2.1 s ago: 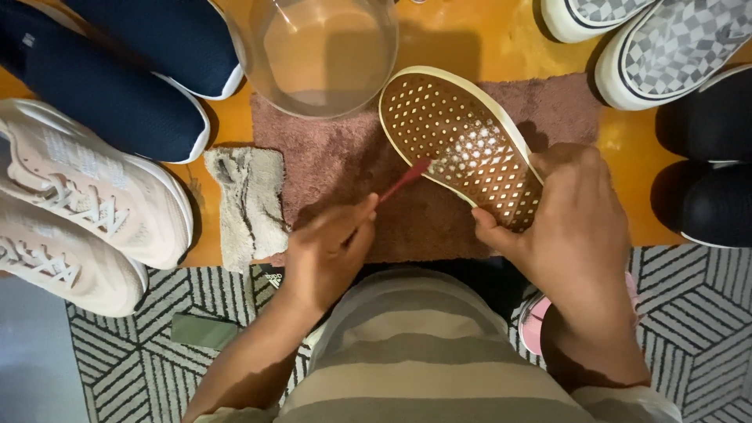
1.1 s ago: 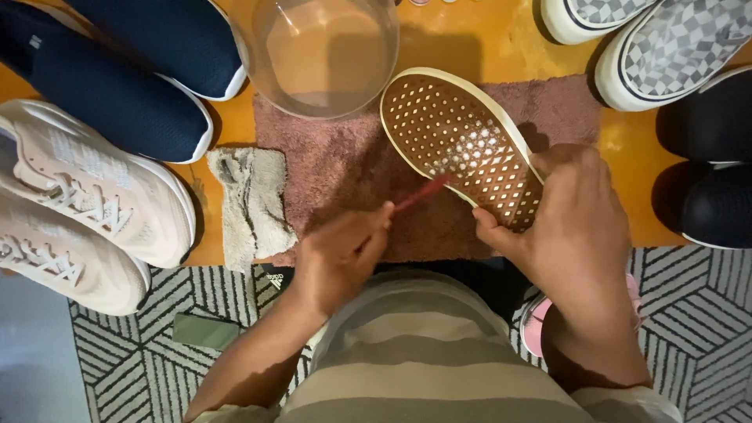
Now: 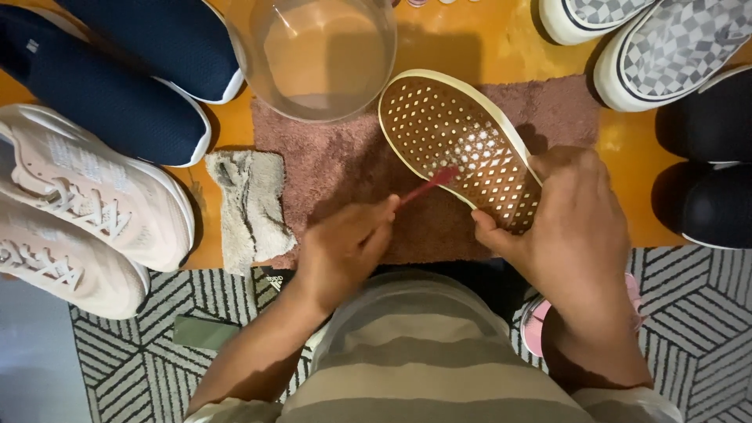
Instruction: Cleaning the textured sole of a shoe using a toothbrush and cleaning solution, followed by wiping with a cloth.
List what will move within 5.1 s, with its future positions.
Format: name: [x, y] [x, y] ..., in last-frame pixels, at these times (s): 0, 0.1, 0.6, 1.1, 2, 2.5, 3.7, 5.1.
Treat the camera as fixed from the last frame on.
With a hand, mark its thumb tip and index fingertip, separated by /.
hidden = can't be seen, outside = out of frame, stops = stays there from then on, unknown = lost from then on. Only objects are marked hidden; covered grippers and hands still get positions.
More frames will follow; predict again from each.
red toothbrush: [404, 200] [391, 188] [403, 191] [420, 200] [427, 201] [422, 192] [425, 193] [427, 172]
left hand: [388, 218]/[393, 204] [376, 211]/[382, 192] [389, 212]/[394, 194] [403, 223]/[411, 202] [413, 221]/[415, 219] [409, 211]/[409, 208] [413, 214]/[414, 213] [410, 195]/[421, 177]

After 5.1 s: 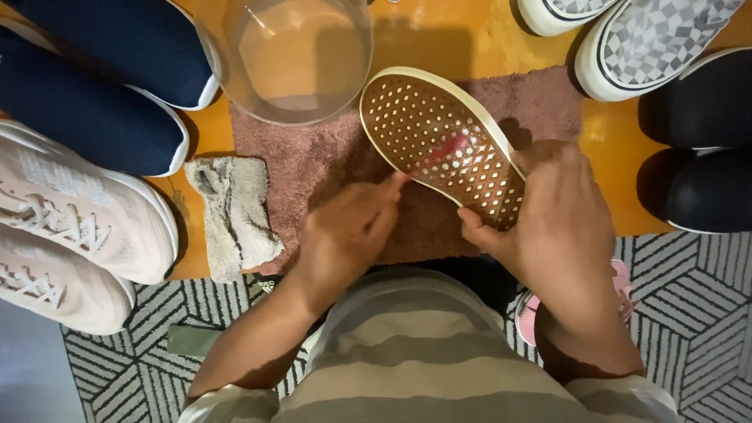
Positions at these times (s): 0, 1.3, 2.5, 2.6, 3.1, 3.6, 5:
red toothbrush: [411, 172] [320, 214] stops
stained off-white cloth: [235, 214] [220, 215] [481, 171] [478, 171] [421, 205] [482, 165] [408, 179]
left hand: [394, 197]/[403, 178] [275, 210]/[230, 186] [470, 209]/[502, 169] [457, 211]/[493, 174] [409, 231]/[424, 208] [466, 199]/[470, 183] [396, 197]/[411, 170]
right hand: [463, 216]/[533, 175] [464, 219]/[528, 174] [477, 229]/[534, 186] [468, 230]/[533, 190] [459, 217]/[530, 192] [467, 222]/[534, 187] [459, 217]/[509, 148]

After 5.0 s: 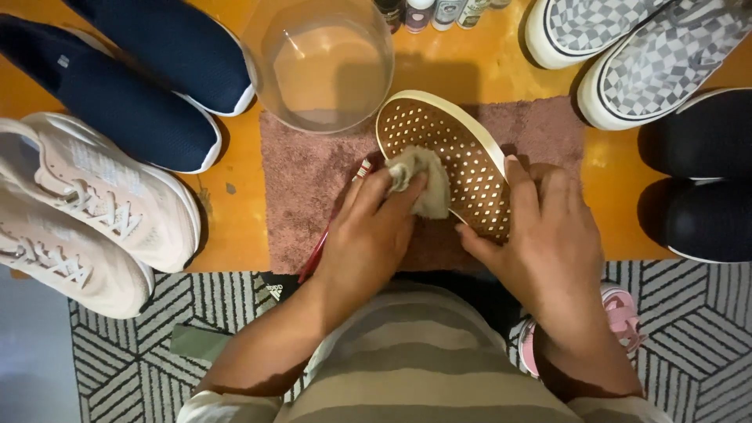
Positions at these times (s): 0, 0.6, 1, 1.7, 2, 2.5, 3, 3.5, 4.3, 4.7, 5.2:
stained off-white cloth: [419, 182] [464, 161] [430, 174] [421, 180] [462, 163] [427, 181] [490, 164] [444, 195] [411, 177] [448, 163] [438, 169]
left hand: [407, 201]/[422, 176] [453, 201]/[465, 168] [420, 191]/[436, 167] [413, 202]/[427, 173] [456, 188]/[458, 180] [418, 199]/[431, 176] [466, 189]/[495, 167] [429, 215]/[436, 218] [403, 196]/[418, 176] [423, 186]/[456, 157] [417, 187]/[433, 185]

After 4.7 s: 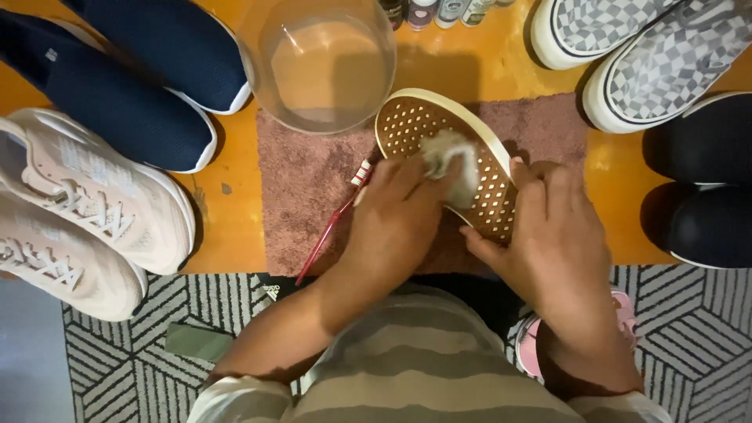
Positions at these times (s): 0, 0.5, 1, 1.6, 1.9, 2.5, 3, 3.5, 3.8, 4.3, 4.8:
stained off-white cloth: [451, 168] [440, 174] [497, 177] [477, 191] [466, 192] [482, 169] [480, 158] [423, 194] [424, 188] [442, 198] [448, 180]
left hand: [424, 191]/[459, 161] [418, 192]/[435, 190] [476, 204]/[490, 192] [460, 213]/[461, 219] [443, 213]/[452, 216] [462, 198]/[468, 190] [458, 179]/[460, 179] [408, 209]/[421, 210] [409, 207]/[430, 181] [421, 212]/[423, 226] [427, 209]/[437, 213]
right hand: [467, 224]/[522, 171] [470, 231]/[523, 163] [480, 234]/[527, 178] [471, 234]/[516, 166] [476, 241]/[527, 192] [469, 220]/[522, 171] [471, 218]/[519, 166] [468, 225]/[525, 178] [467, 221]/[520, 165] stops

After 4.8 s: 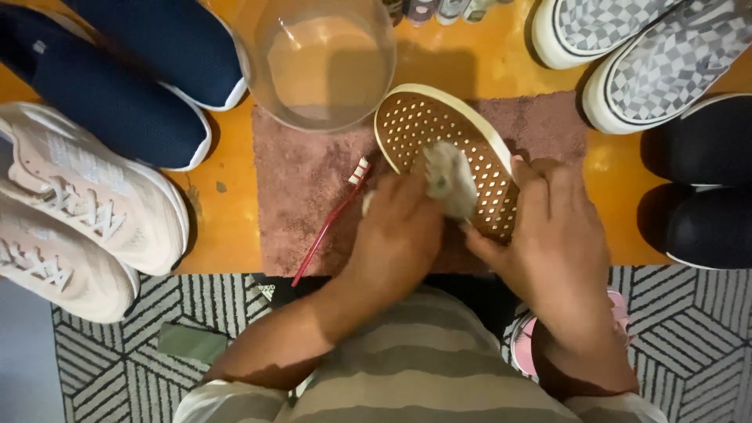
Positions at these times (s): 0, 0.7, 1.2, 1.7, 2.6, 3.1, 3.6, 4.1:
stained off-white cloth: [449, 180] [481, 184] [487, 154] [475, 175] [440, 200] [456, 180] [477, 183] [416, 189]
left hand: [428, 209]/[438, 213] [462, 206]/[466, 212] [458, 184]/[478, 164] [453, 211]/[462, 201] [418, 218]/[430, 216] [437, 215]/[449, 200] [459, 211]/[461, 210] [393, 212]/[406, 223]

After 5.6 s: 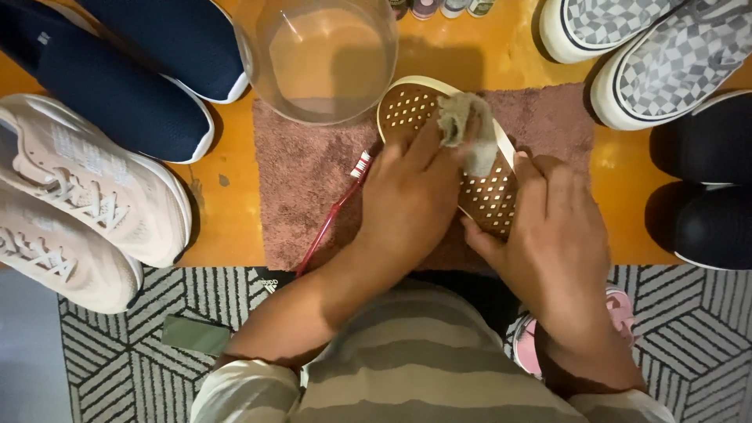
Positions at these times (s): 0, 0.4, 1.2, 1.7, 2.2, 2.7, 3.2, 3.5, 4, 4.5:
stained off-white cloth: [468, 132] [460, 136] [422, 167] [439, 205] [419, 185] [445, 194] [443, 182] [448, 182] [459, 183] [468, 173]
left hand: [446, 160]/[463, 157] [444, 165]/[452, 169] [420, 191]/[430, 165] [422, 230]/[428, 242] [404, 203]/[407, 222] [430, 222]/[427, 230] [421, 200]/[420, 221] [428, 205]/[423, 220] [440, 211]/[440, 224] [439, 200]/[435, 213]
right hand: [468, 212]/[524, 158] [468, 215]/[525, 160] [464, 211]/[527, 173] [458, 207]/[525, 161] [465, 210]/[524, 159] [470, 213]/[525, 160] stops

